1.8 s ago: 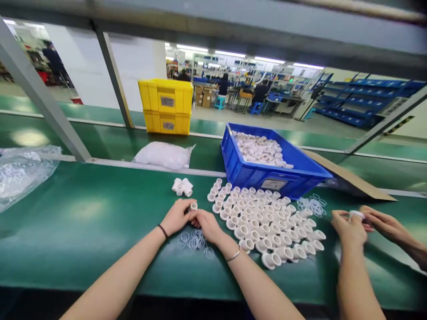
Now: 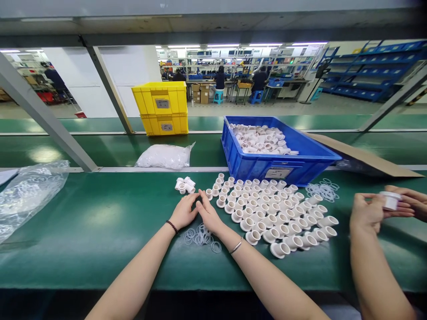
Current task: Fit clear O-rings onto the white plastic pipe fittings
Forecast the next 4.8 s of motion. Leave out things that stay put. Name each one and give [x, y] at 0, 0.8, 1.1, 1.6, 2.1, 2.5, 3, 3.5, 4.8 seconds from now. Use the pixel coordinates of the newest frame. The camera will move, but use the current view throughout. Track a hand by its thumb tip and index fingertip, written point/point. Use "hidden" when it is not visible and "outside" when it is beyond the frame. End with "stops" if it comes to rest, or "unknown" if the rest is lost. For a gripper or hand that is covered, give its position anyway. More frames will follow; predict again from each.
left hand: [197, 207]/[201, 195] [64, 274]/[58, 260] [68, 251]/[54, 238] [124, 232]/[120, 222] [124, 233]/[120, 222] [124, 234]/[119, 223] [120, 234]/[102, 222] [121, 236]/[113, 223] [120, 236]/[115, 227]
right hand: [197, 203]/[198, 189] [201, 209]/[198, 200] [201, 209]/[197, 201] [200, 212]/[195, 206] [198, 216]/[193, 212] [198, 215]/[195, 208] [198, 216]/[195, 209] [196, 219]/[192, 212] [194, 218]/[192, 211]

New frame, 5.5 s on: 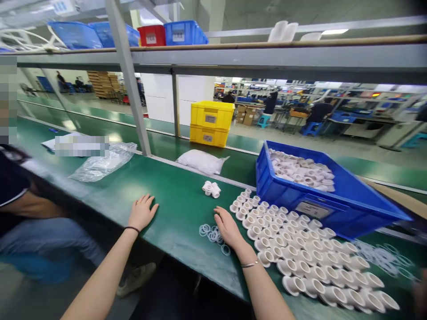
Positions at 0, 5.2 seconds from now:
right hand: [217, 216]/[214, 211] [225, 211]/[225, 209]

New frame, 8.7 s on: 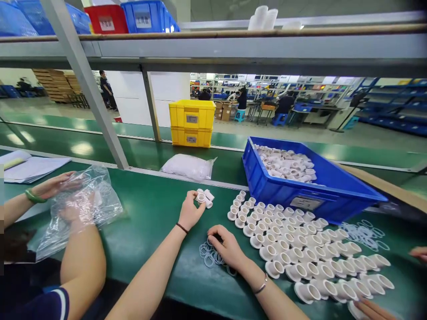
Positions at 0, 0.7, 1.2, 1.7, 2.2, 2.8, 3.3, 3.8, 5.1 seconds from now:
white plastic pipe fitting: [200, 197] [219, 217] [218, 221] [218, 224] [220, 226] [220, 225] [217, 217] [215, 219] [230, 222]
white plastic pipe fitting: [209, 195] [209, 195] [209, 195] [209, 195] [209, 195] [209, 195] [209, 195] [209, 195] [218, 215]
left hand: [204, 202]/[200, 196] [221, 221]/[221, 216] [224, 223]/[223, 219] [224, 224]/[225, 221] [223, 231]/[222, 225] [224, 227]/[224, 219] [220, 216]/[219, 215] [219, 213]/[220, 214] [213, 223]/[222, 212]
right hand: [211, 236]/[210, 237] [227, 218]/[225, 220] [226, 217]/[223, 218] [225, 218]/[221, 216] [224, 216]/[224, 216] [226, 213]/[225, 217] [226, 215]/[225, 217] [222, 217]/[222, 217] [229, 221]/[226, 214]

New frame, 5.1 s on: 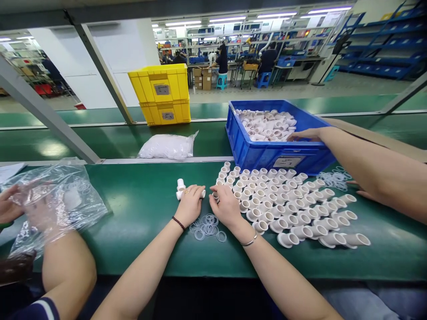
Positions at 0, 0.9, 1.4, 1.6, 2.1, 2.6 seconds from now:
right hand: [213, 195]/[210, 190] [204, 199]/[201, 201] [205, 208]/[204, 208] [204, 218]/[203, 212] [203, 217]/[207, 215] [205, 202]/[207, 205]

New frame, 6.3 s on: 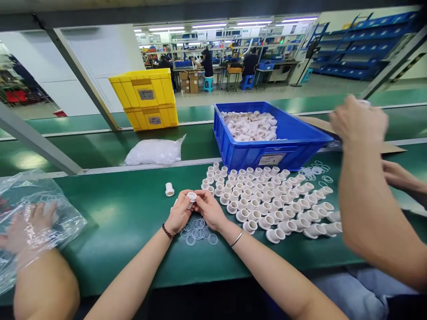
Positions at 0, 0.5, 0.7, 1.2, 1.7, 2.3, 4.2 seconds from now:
white plastic pipe fitting: [191, 199] [191, 199] [199, 197] [200, 203] [206, 196] hidden hidden
white plastic pipe fitting: [169, 189] [169, 189] [169, 189] [176, 194] [182, 200] [189, 204] [202, 192]
left hand: [190, 197]/[193, 194] [187, 194]/[192, 190] [186, 194]/[193, 189] [177, 195]/[175, 200] [182, 205]/[177, 205] [187, 197]/[190, 186] [193, 206]/[189, 183]
right hand: [196, 197]/[195, 194] [193, 200]/[192, 194] [200, 196]/[201, 190] [201, 206]/[199, 199] [204, 204]/[204, 199] [189, 214]/[182, 202] [194, 206]/[194, 191]

